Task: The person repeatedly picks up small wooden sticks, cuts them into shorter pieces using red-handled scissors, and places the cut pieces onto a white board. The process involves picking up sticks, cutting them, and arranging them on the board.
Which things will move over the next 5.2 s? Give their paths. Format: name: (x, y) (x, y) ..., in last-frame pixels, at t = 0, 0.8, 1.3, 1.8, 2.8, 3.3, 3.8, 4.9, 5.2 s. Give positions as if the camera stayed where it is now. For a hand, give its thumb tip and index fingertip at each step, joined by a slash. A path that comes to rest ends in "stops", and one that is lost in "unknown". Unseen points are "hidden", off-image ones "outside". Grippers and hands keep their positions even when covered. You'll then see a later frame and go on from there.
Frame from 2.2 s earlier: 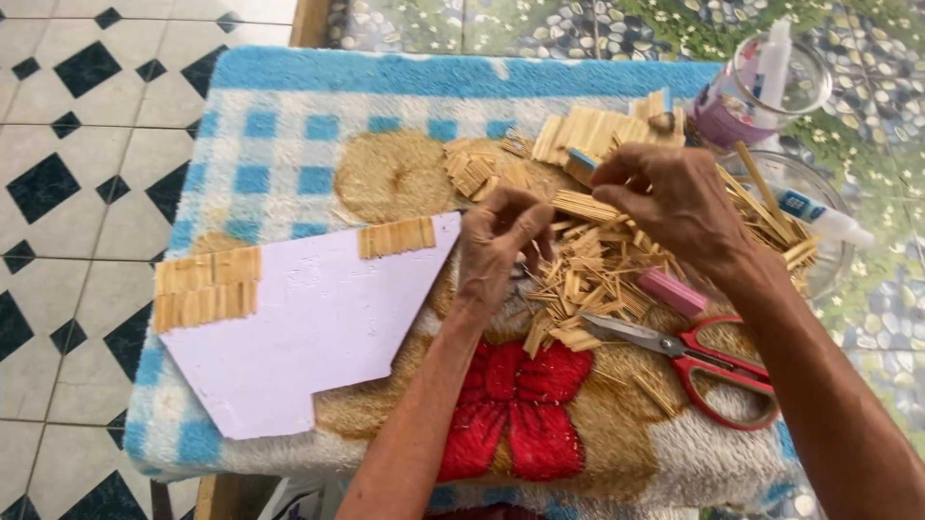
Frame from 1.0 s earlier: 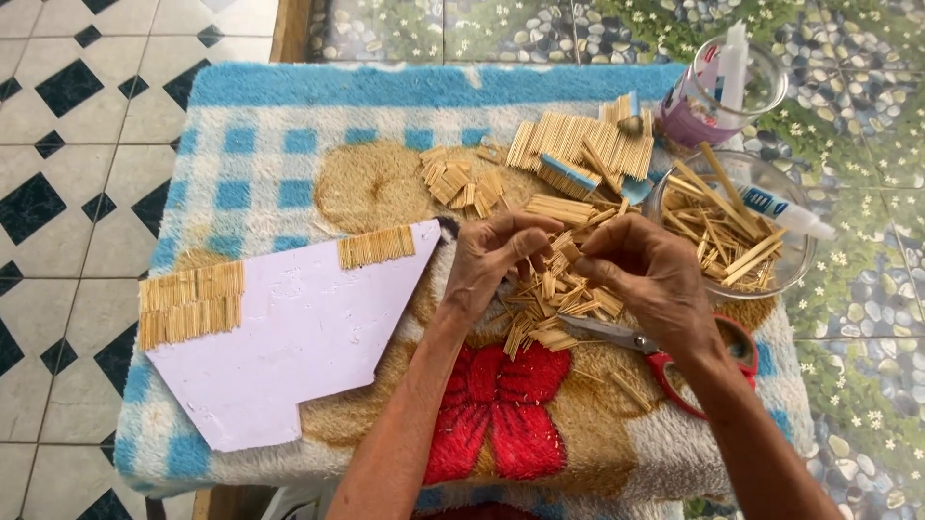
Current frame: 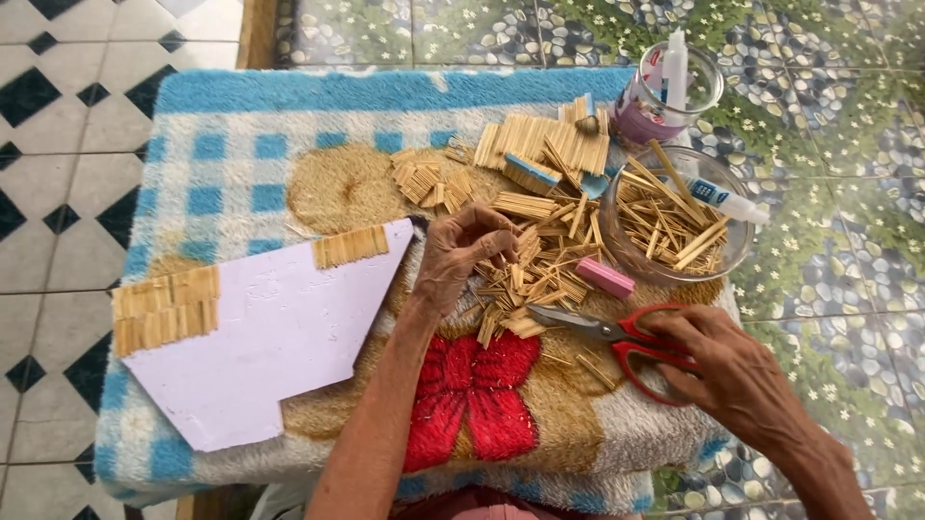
red-handled scissors: (622, 334) (612, 286) (572, 270) (565, 271) (589, 251) (578, 245) (573, 261) (583, 244) (567, 212)
right hand: (663, 370)/(649, 322) (592, 351)/(635, 277) (559, 322)/(587, 268) (544, 327)/(572, 274) (579, 300)/(597, 261) (562, 303)/(594, 245) (558, 329)/(586, 260) (567, 284)/(580, 263) (525, 258)/(554, 230)

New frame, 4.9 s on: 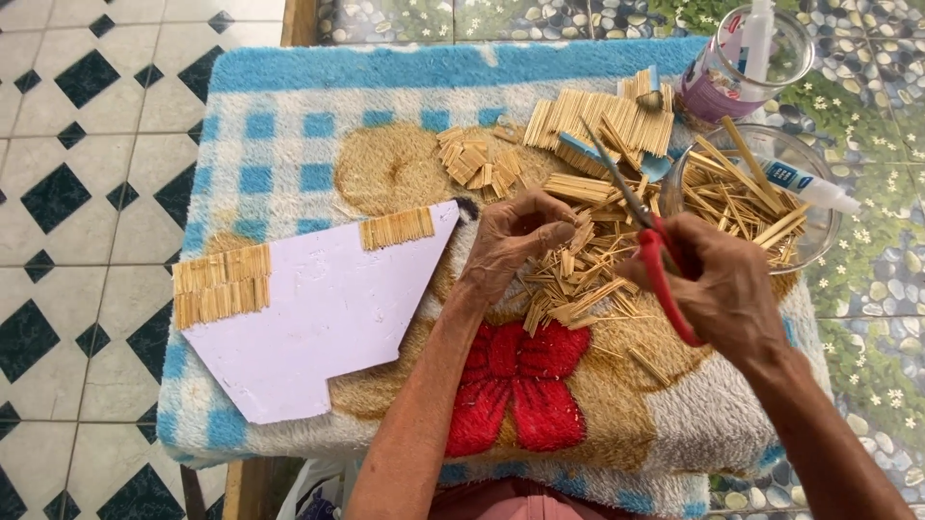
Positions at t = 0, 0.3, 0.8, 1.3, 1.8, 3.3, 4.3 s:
red-handled scissors: (649, 231) (636, 195) (634, 184) (655, 246) (633, 243) (639, 239) (626, 238)
left hand: (569, 232)/(568, 222) (578, 229)/(564, 212) (584, 227)/(589, 222) (566, 219)/(569, 206) (567, 225)/(574, 213) (563, 228)/(569, 218) (561, 227)/(566, 219)
right hand: (629, 273)/(643, 251) (586, 244)/(618, 215) (615, 231)/(632, 207) (659, 281)/(675, 245) (638, 280)/(647, 240) (635, 286)/(651, 245) (613, 315)/(650, 258)

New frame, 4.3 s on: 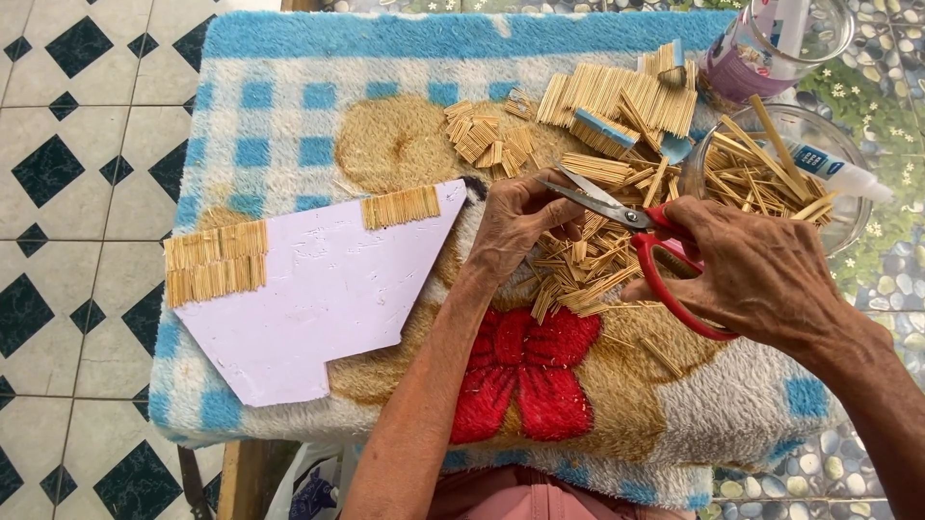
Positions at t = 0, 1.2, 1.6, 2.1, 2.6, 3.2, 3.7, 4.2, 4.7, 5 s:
red-handled scissors: (646, 221) (641, 227) (637, 230) (641, 232) (647, 232) (653, 224) (644, 230) (642, 235) (665, 247) (695, 313)
left hand: (578, 207)/(583, 199) (578, 206)/(581, 210) (576, 206)/(579, 208) (577, 209)/(584, 207) (578, 216)/(583, 217) (573, 209)/(582, 205) (582, 216)/(591, 211) (578, 217)/(586, 221) (577, 208)/(578, 209) (575, 196)/(587, 174)
right hand: (630, 303)/(670, 243) (631, 320)/(672, 248) (622, 300)/(660, 242) (639, 269)/(666, 244) (636, 294)/(673, 240) (635, 304)/(676, 239) (636, 317)/(672, 242) (631, 294)/(673, 243) (663, 292)/(679, 256) (712, 342)/(721, 305)

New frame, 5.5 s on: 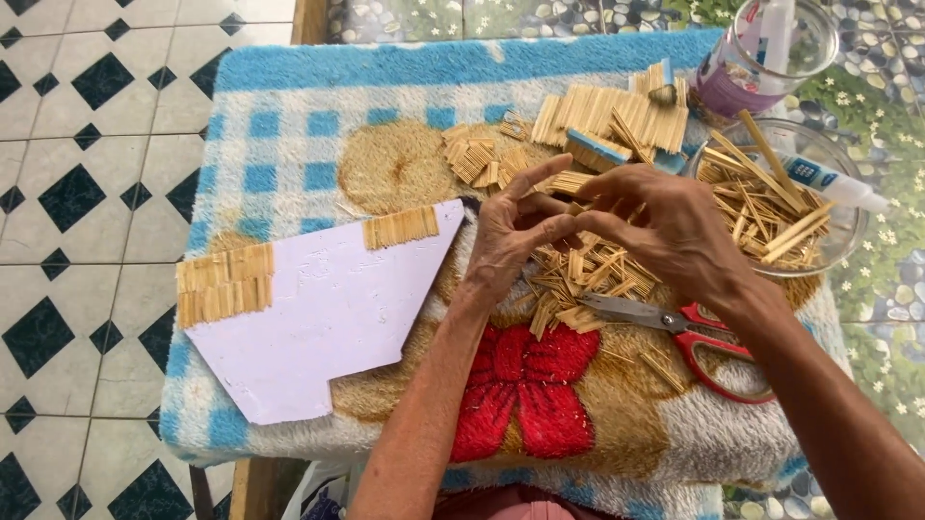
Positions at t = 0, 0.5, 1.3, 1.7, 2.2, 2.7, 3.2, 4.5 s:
small wooden stick piece: (575, 209) (508, 142) hidden hidden hidden hidden hidden hidden
left hand: (577, 222)/(566, 159) (552, 195)/(570, 208) (516, 173)/(530, 176) (527, 180)/(540, 181) (573, 215)/(571, 198) (561, 205)/(576, 186) (554, 199)/(553, 196) (578, 224)/(585, 211)
right hand: (586, 226)/(585, 211) (500, 129)/(509, 120) (588, 254)/(580, 249) (578, 268)/(580, 259) (574, 215)/(577, 206) (575, 213)/(587, 204) (581, 205)/(569, 205) (582, 206)/(593, 203)

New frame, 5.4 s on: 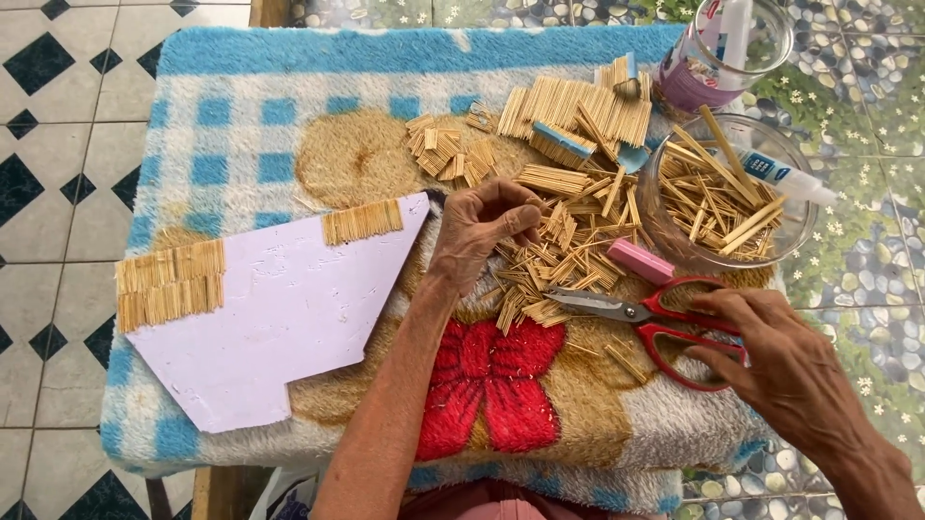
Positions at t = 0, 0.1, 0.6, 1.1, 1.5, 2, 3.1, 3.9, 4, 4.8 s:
red-handled scissors: (645, 313) (645, 313) (680, 288) (599, 243) (592, 238) (589, 244) (635, 238) (604, 272) (592, 265) (606, 257)
small wooden stick piece: (543, 211) (544, 208) (544, 206) (542, 214) (542, 215) (536, 217) (539, 209) (520, 191) (517, 190) (533, 203)
left hand: (537, 214)/(536, 208) (537, 215)/(541, 205) (536, 214)/(538, 207) (534, 221)/(539, 203) (538, 222)/(543, 210) (536, 226)/(540, 215) (530, 211)/(531, 203) (510, 198)/(501, 188) (507, 194)/(496, 190) (531, 212)/(536, 198)
right hand: (692, 355)/(692, 299) (689, 353)/(686, 304) (677, 354)/(708, 306) (588, 318)/(623, 235) (588, 308)/(618, 231) (607, 276)/(609, 246) (632, 276)/(650, 245) (589, 336)/(616, 309) (573, 329)/(618, 307) (611, 293)/(626, 268)

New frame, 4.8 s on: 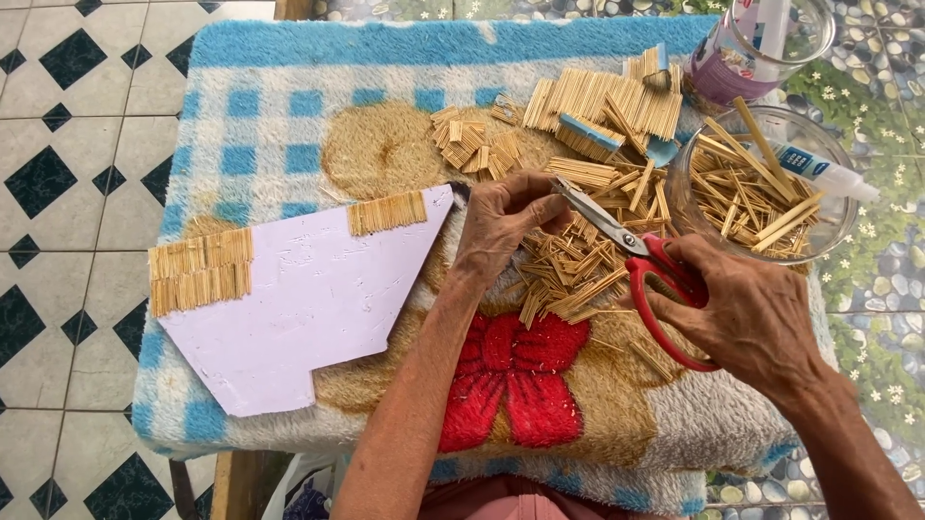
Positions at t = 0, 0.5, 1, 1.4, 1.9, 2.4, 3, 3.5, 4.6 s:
red-handled scissors: (642, 250) (650, 236) (628, 231) (629, 241) (633, 238) (635, 238) (632, 242) (677, 258) (656, 325)
small wooden stick piece: (564, 195) (570, 198) (566, 205) (567, 214) (567, 212) (570, 214) (572, 223) (561, 199) (559, 192)
left hand: (562, 204)/(566, 190) (560, 204)/(566, 191) (561, 208)/(569, 206) (566, 218)/(573, 209) (558, 215)/(570, 205) (567, 224)/(575, 213) (569, 230)/(579, 219) (552, 206)/(559, 192) (561, 205)/(548, 145)
right hand: (641, 288)/(658, 263) (629, 305)/(665, 242) (623, 295)/(648, 229) (636, 278)/(639, 252) (648, 277)/(661, 246) (648, 276)/(660, 244) (640, 283)/(667, 252) (674, 313)/(694, 273) (565, 206)/(562, 189)

